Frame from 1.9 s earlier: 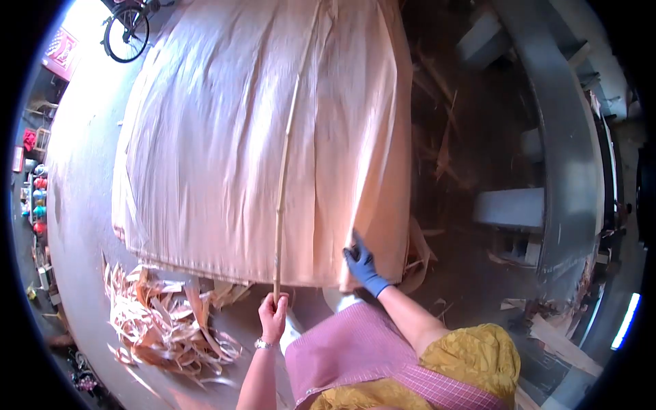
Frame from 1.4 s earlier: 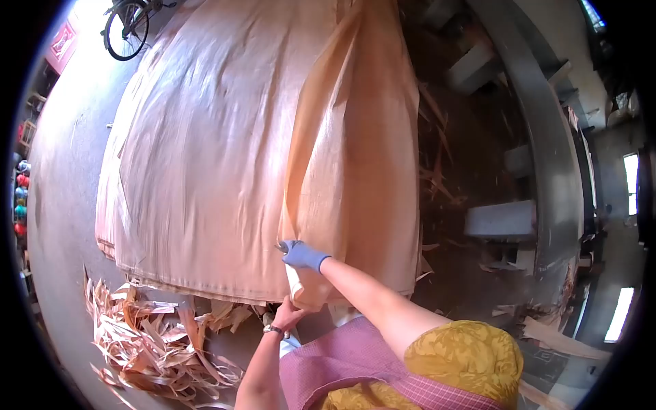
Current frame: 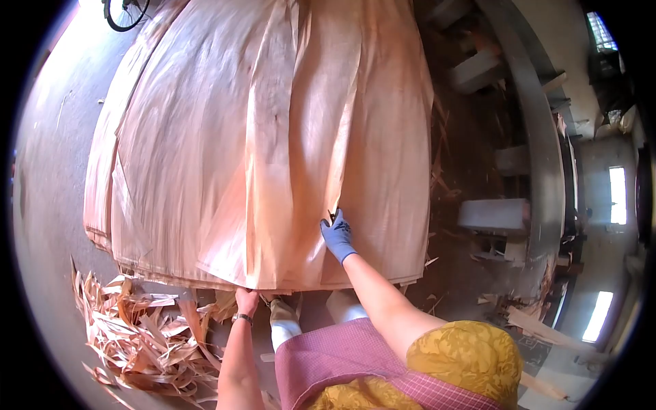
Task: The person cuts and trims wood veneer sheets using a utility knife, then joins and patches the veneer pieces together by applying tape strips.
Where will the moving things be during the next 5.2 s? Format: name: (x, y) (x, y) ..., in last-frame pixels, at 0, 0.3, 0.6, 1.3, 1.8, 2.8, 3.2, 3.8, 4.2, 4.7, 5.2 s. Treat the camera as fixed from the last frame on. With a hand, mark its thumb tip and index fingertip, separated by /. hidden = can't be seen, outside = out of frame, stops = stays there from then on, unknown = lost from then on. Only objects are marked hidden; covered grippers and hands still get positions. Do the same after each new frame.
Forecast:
long bamboo stick: hidden hidden hidden (416, 338) (514, 350) (567, 290) (561, 267) (555, 255) (551, 247) stops
wide veneer sheet: (277, 143) (213, 142) (192, 149) (260, 150) (562, 225) (597, 208) (592, 213) (593, 208) (597, 205) (602, 223) (602, 223)
narrow veneer sheet: (269, 164) (212, 185) hidden hidden hidden hidden (596, 221) (601, 218) (604, 215) (588, 202) (588, 207)
dark utility knife: (332, 215) (269, 208) (193, 198) (431, 276) (528, 313) (575, 264) (569, 245) (558, 246) hidden hidden hidden
left hand: (260, 287)/(254, 284) (260, 293)/(244, 283) (250, 286)/(248, 285) (186, 301)/(167, 280) (507, 278)/(501, 268) (580, 235)/(577, 231) (564, 223)/(560, 221) (547, 219)/(539, 214) (548, 220)/(541, 210) (556, 222)/(553, 216) (571, 222)/(569, 211)
right hand: (320, 220)/(339, 206) (237, 212)/(248, 188) (191, 214)/(193, 192) (405, 288)/(401, 278) (519, 320)/(519, 316) (572, 263)/(572, 260) (567, 246)/(565, 243) (558, 244)/(554, 247) (551, 253)/(548, 255) stops

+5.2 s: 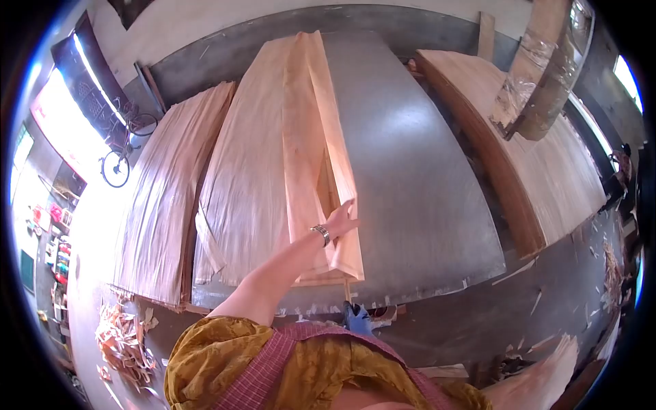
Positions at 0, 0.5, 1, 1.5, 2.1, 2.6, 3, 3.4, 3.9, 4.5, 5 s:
long bamboo stick: (347, 289) (355, 290) (354, 287) (401, 274) (425, 182) (479, 260) (452, 187) (423, 175) (373, 195) (354, 163) (352, 156)
wide veneer sheet: (256, 164) (256, 164) (256, 164) (256, 164) (256, 164) (256, 164) (256, 164) (256, 164) (307, 171) stops
narrow veneer sheet: (320, 159) (330, 154) (355, 149) (405, 139) (446, 146) (446, 142) (445, 146) (434, 150) (434, 150) (434, 150) (419, 143)
left hand: (358, 218)/(349, 199) (312, 200)/(300, 189) (369, 196)/(373, 181) (411, 168)/(402, 152) (334, 244)/(329, 218) (332, 244)/(327, 219) (331, 243)/(325, 217) (318, 236)/(306, 223) (253, 276)/(258, 282) stops
right hand: (345, 304)/(345, 313) (353, 308)/(360, 310) (353, 303)/(355, 310) (403, 287)/(398, 294) (442, 279)/(442, 289) (481, 283)/(484, 291) (474, 299)/(478, 305) (447, 280)/(449, 290) (391, 266)/(401, 269) (384, 265)/(396, 264) (388, 269)/(396, 267)

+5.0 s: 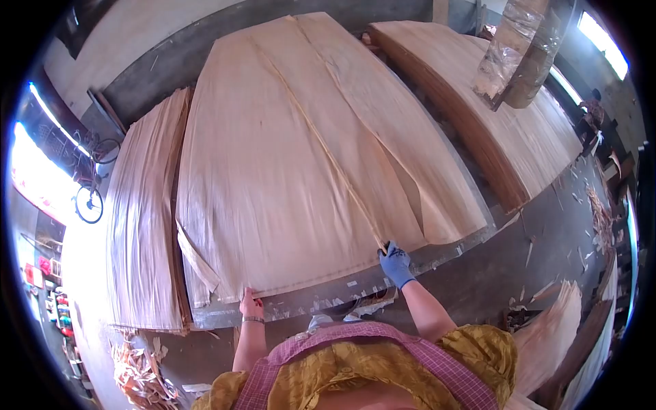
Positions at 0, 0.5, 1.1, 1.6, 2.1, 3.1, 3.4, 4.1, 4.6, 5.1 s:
long bamboo stick: (322, 143) (370, 134) (379, 155) (336, 173) (223, 207) stops
wide veneer sheet: (277, 164) (290, 165) (302, 174) (294, 180) (211, 244) stops
narrow veneer sheet: (395, 123) (406, 128) (424, 154) (420, 166) stops
dark utility knife: (387, 247) (426, 227) (445, 232) (380, 245) (465, 255) (433, 216) (427, 212) (420, 126) (390, 148) (352, 84)
white tape strip: hidden hidden hidden hidden hidden (456, 237) (453, 233) (448, 146) (424, 152) (376, 100)
left hand: (246, 286)/(249, 291) (247, 291)/(249, 294) (248, 292)/(250, 295) (245, 294)/(250, 298) (249, 309)/(262, 312) (428, 235)/(422, 227) (429, 235)/(423, 221) (428, 158)/(410, 157) (401, 157)/(389, 151) (375, 114)/(367, 108)
right hand: (380, 252)/(388, 248) (421, 236)/(436, 224) (435, 238)/(455, 225) (379, 248)/(385, 242) (463, 258)/(461, 251) (431, 222)/(432, 224) (429, 216)/(430, 213) (421, 131)/(418, 134) (393, 153)/(394, 153) (353, 89)/(354, 91)

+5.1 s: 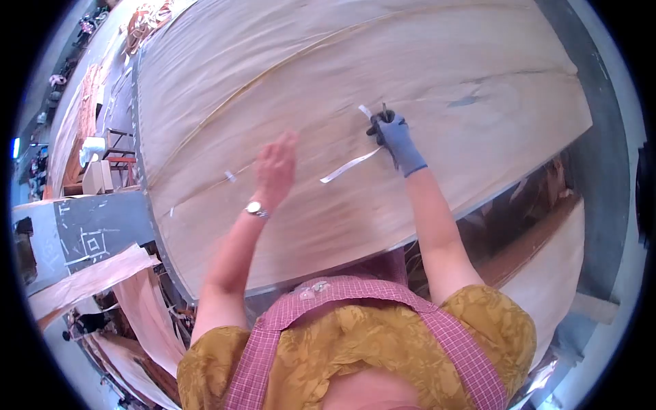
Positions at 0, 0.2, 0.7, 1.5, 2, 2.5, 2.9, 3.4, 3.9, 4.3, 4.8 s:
dark utility knife: (386, 115) (383, 116) (413, 92) (544, 113) (574, 109) (558, 78) (561, 78) (584, 78) (595, 79) (584, 79) (577, 73)
white tape strip: (353, 163) (365, 158) (409, 126) (539, 115) (571, 109) (560, 97) (566, 92) (581, 85) (592, 77) (588, 96) (573, 97)
left hand: (290, 156)/(295, 138) (364, 130)/(373, 110) (404, 114)/(409, 91) (415, 110)/(419, 97) (551, 115)/(554, 100) (555, 82)/(557, 70) (555, 83)/(556, 75) (576, 88)/(575, 75) (584, 84)/(582, 74) (584, 78)/(578, 73) (570, 89)/(565, 76)
right hand: (370, 115)/(370, 119) (373, 115)/(373, 121) (408, 96)/(416, 96) (544, 119)/(540, 116) (573, 109)/(570, 106) (556, 78)/(554, 78) (562, 78)/(561, 78) (582, 76)/(580, 75) (594, 80)/(592, 78) (584, 80)/(581, 76) (577, 73)/(573, 71)

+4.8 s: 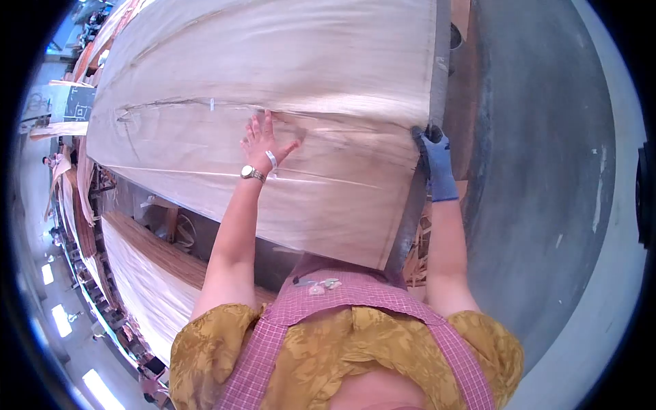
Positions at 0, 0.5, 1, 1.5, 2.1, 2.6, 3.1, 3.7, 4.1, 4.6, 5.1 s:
dark utility knife: (432, 133) (440, 133) (397, 126) (431, 141) (417, 135) (429, 117) (432, 107) (359, 115) (335, 114) (350, 118) (392, 128)
white tape strip: (272, 160) (292, 164) (309, 170) (326, 177) (326, 177) (327, 178) (326, 177) (314, 162) (307, 156) (312, 157) (320, 142)
left hand: (298, 145)/(266, 111) (321, 146)/(303, 104) unknown
right hand: (415, 130)/(417, 124) (421, 130)/(440, 124) (379, 134)/(402, 111) (427, 143)/(434, 134) (420, 139)/(423, 131) (415, 119)/(428, 119) (411, 110)/(430, 107) (359, 117)/(363, 112) (337, 116)/(341, 112) (356, 120)/(359, 116) (400, 132)/(400, 123)

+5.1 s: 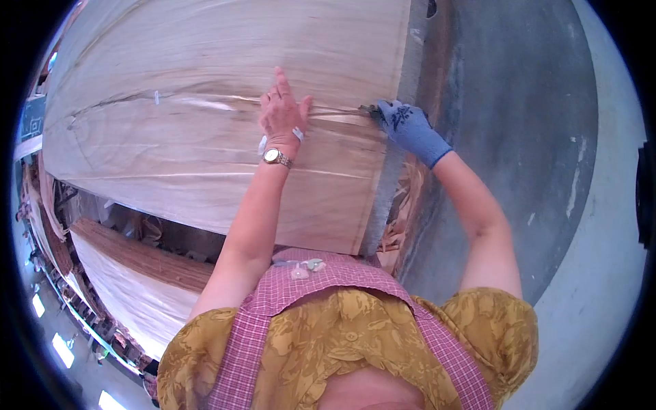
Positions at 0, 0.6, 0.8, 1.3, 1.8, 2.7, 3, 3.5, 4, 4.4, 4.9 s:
dark utility knife: (375, 113) (386, 107) (399, 110) (420, 136) (340, 162) (333, 133) (313, 144) (339, 155) (314, 139) (322, 140) (337, 129)
white tape strip: (297, 133) (299, 133) (299, 133) (273, 151) (286, 167) (272, 158) (267, 160) (305, 150) (280, 109) (290, 116) (319, 120)
left hand: (308, 97)/(277, 67) (308, 98)/(283, 66) (310, 96)/(285, 66) (299, 70)/(306, 68) (293, 94)/(305, 97) (271, 79)/(298, 85) (267, 81)/(291, 81) (278, 145)/(261, 103) (271, 137)/(269, 103) (273, 124)/(280, 101) (284, 144)/(291, 113)
right hand: (385, 117)/(384, 106) (381, 116)/(388, 108) (395, 117)/(399, 109) (402, 138)/(399, 130) (317, 179)/(319, 168) (307, 158)/(314, 137) (287, 167)/(291, 150) (309, 146)/(311, 151) (295, 124)/(295, 131) (301, 134)/(302, 142) (332, 125)/(340, 127)

